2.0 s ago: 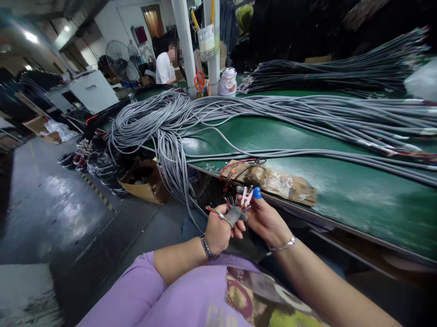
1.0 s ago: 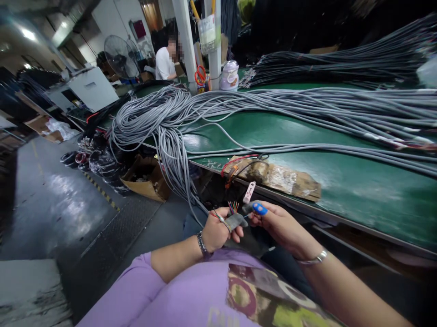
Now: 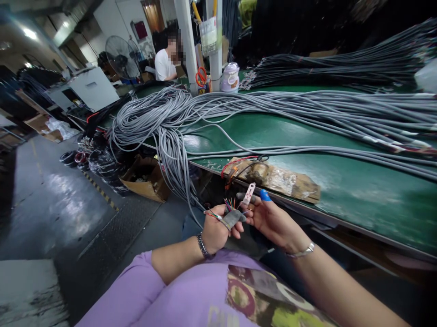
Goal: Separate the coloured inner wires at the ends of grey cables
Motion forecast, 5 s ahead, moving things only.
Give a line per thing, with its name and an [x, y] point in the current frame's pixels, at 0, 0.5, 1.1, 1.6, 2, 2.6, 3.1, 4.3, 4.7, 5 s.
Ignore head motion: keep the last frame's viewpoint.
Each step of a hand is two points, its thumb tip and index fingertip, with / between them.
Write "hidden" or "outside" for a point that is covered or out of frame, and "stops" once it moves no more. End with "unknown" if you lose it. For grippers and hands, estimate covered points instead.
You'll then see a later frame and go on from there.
grey cable end with coloured inner wires: [231, 207] [237, 205] [230, 203] [233, 206] [228, 209] [235, 225] [242, 222] [233, 216] stops
left hand: [240, 212]/[240, 220] [248, 209]/[248, 217] [240, 207]/[238, 211] [243, 210]/[240, 216] [234, 208]/[239, 211] [241, 239]/[243, 241] [248, 230]/[240, 233] [241, 221]/[236, 227] [240, 219]/[235, 226] [242, 223]/[237, 229]
right hand: [256, 193]/[247, 202] [259, 183]/[242, 195] [256, 185]/[244, 193] [255, 183]/[247, 189] [266, 190]/[255, 199] [243, 233]/[242, 227] [244, 221]/[246, 225] [239, 216]/[238, 215] [239, 214]/[241, 219] [237, 216]/[237, 218]

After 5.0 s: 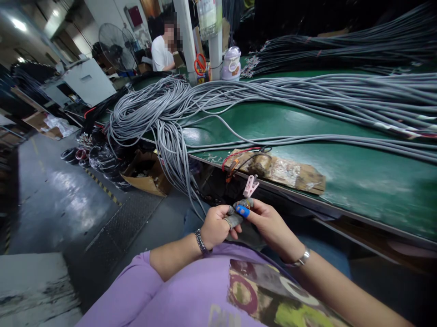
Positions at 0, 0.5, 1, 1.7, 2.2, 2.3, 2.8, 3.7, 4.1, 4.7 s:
grey cable end with coloured inner wires: [234, 210] [235, 208] [235, 207] [235, 208] [237, 212] [238, 212] [247, 201] [249, 212] [248, 204] [248, 206]
left hand: [244, 216]/[238, 222] [239, 211]/[235, 219] [237, 209]/[234, 216] [239, 211]/[234, 219] [240, 213]/[235, 222] [240, 211]/[233, 220] [251, 200]/[244, 206] [252, 212]/[243, 217] [250, 202]/[243, 207] [251, 207]/[244, 212]
right hand: [238, 209]/[239, 210] [254, 198]/[250, 205] [243, 208]/[246, 213] [241, 208]/[241, 210] [254, 196]/[259, 200] [260, 192]/[262, 197] [261, 179]/[248, 192] [260, 177]/[244, 186] [258, 178]/[245, 188] [261, 177]/[249, 187]

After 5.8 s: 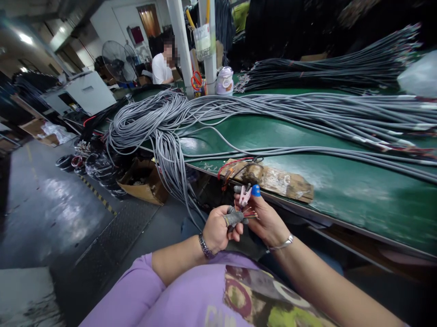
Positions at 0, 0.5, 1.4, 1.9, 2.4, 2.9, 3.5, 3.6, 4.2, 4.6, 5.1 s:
grey cable end with coloured inner wires: [240, 213] [238, 215] [237, 216] [235, 208] [237, 210] [238, 211] [238, 226] [237, 224] [239, 210] [236, 215] [233, 214]
left hand: [243, 212]/[238, 220] [240, 214]/[236, 222] [239, 214]/[234, 222] [237, 206]/[234, 216] [240, 209]/[236, 219] [240, 210]/[236, 219] [253, 233]/[245, 233] [252, 231]/[244, 233] [249, 212]/[245, 220] [247, 222]/[243, 226] [241, 218]/[239, 227]
right hand: [254, 185]/[240, 193] [250, 190]/[240, 195] [253, 187]/[242, 194] [251, 187]/[240, 195] [250, 187]/[239, 194] [254, 187]/[241, 196] [238, 221]/[242, 223] [241, 220]/[243, 222] [252, 185]/[242, 198] [241, 212]/[240, 213] [242, 212]/[242, 215]

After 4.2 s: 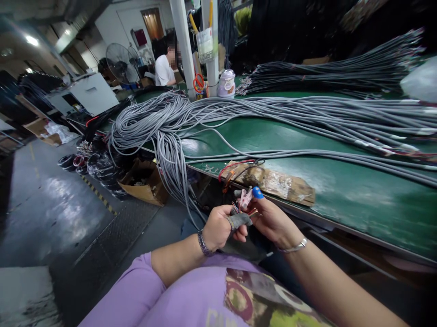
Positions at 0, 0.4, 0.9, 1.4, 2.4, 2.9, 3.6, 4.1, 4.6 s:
grey cable end with coloured inner wires: [240, 212] [236, 217] [234, 216] [236, 210] [236, 220] [230, 212] [237, 215] [241, 214] [240, 214]
left hand: [249, 214]/[246, 222] [248, 224]/[243, 229] [242, 220]/[240, 230] [244, 213]/[243, 219] [247, 227]/[243, 235] [235, 216]/[234, 224] [240, 214]/[236, 222] [246, 213]/[240, 221] [246, 215]/[240, 225]
right hand: [253, 187]/[243, 200] [241, 215]/[240, 215] [243, 214]/[242, 217] [252, 188]/[242, 201] [240, 218]/[242, 223] [239, 218]/[245, 223] [252, 194]/[241, 203] [255, 188]/[242, 199] [259, 187]/[240, 196]

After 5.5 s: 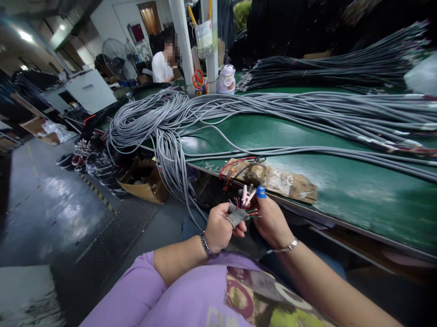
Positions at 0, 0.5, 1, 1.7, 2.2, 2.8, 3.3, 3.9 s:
grey cable end with coloured inner wires: [239, 209] [238, 212] [235, 208] [234, 214] [232, 216] [231, 214] [232, 208] [237, 208]
left hand: [245, 210]/[241, 218] [244, 213]/[241, 221] [243, 210]/[239, 218] [247, 221]/[240, 225] [245, 221]/[239, 225] [241, 218]/[238, 226] [243, 212]/[242, 220] [251, 212]/[248, 219]

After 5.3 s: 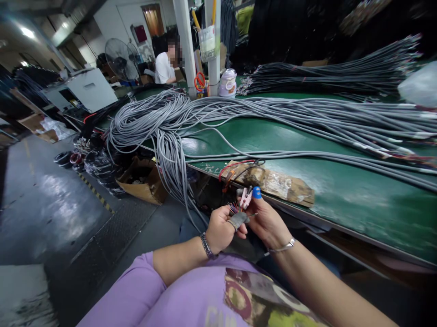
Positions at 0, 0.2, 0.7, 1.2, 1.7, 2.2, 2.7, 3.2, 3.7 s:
left hand: [246, 214]/[244, 219] [243, 215]/[240, 221] [245, 221]/[240, 227] [239, 219]/[240, 226] [238, 216]/[236, 221] [243, 209]/[243, 215] [240, 208]/[240, 215] [242, 209]/[241, 217] [242, 210]/[242, 218]
right hand: [256, 186]/[241, 196] [261, 190]/[243, 200] [244, 218]/[245, 221] [242, 218]/[241, 220] [255, 198]/[242, 207] [256, 188]/[237, 201] [255, 189]/[233, 196] [255, 188]/[238, 200] [257, 188]/[237, 199]

